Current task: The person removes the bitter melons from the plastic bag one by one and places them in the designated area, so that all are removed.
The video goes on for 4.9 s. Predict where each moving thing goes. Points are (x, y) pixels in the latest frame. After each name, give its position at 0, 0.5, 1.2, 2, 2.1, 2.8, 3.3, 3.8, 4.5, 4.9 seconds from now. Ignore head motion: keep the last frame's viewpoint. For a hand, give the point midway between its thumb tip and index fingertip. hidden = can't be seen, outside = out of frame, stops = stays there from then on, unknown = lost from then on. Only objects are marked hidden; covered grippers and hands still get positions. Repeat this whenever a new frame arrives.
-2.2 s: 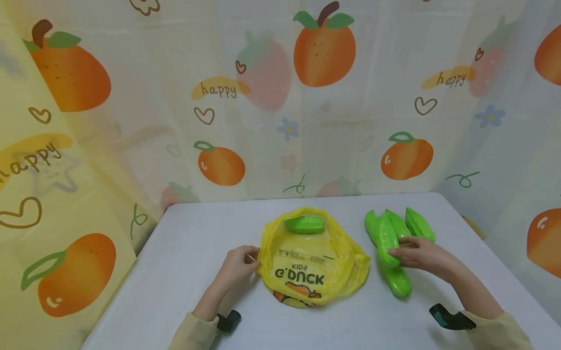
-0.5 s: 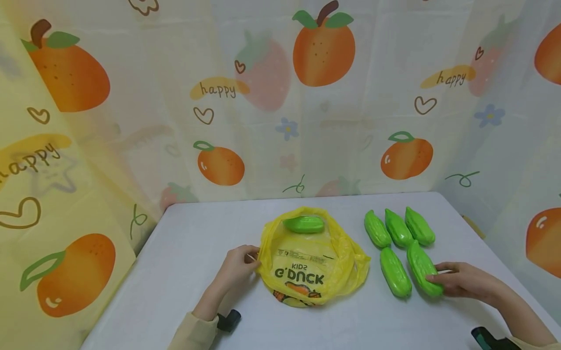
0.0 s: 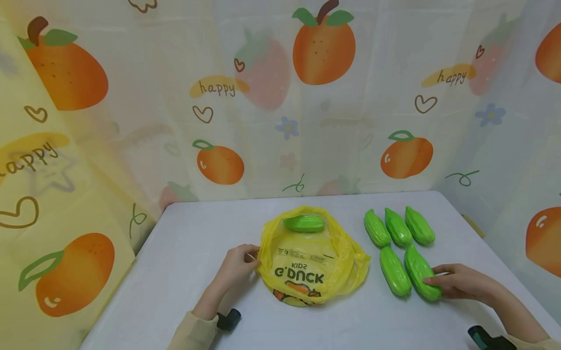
right hand: (423, 275) (423, 275) (421, 274) (424, 268) (426, 264) (414, 236) (383, 223) (352, 215) (317, 216) (308, 214)

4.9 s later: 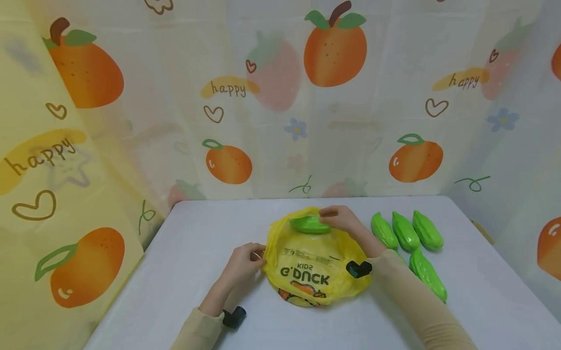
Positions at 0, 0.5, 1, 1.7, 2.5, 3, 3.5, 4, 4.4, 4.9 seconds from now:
green bitter melon: (310, 225) (310, 225) (307, 231) (304, 236) (305, 242) (314, 243) (322, 240) (336, 236) (347, 234) (364, 233)
right hand: (315, 215) (314, 216) (312, 225) (303, 236) (305, 243) (314, 243) (323, 241) (337, 239) (348, 237) (366, 235)

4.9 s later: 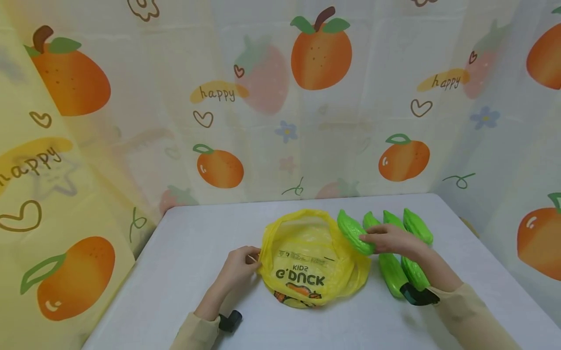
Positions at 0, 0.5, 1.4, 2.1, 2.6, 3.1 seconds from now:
green bitter melon: (355, 232) (374, 233) (408, 239) (436, 251) (440, 261) (444, 270)
right hand: (357, 235) (375, 235) (414, 242) (439, 253) unknown

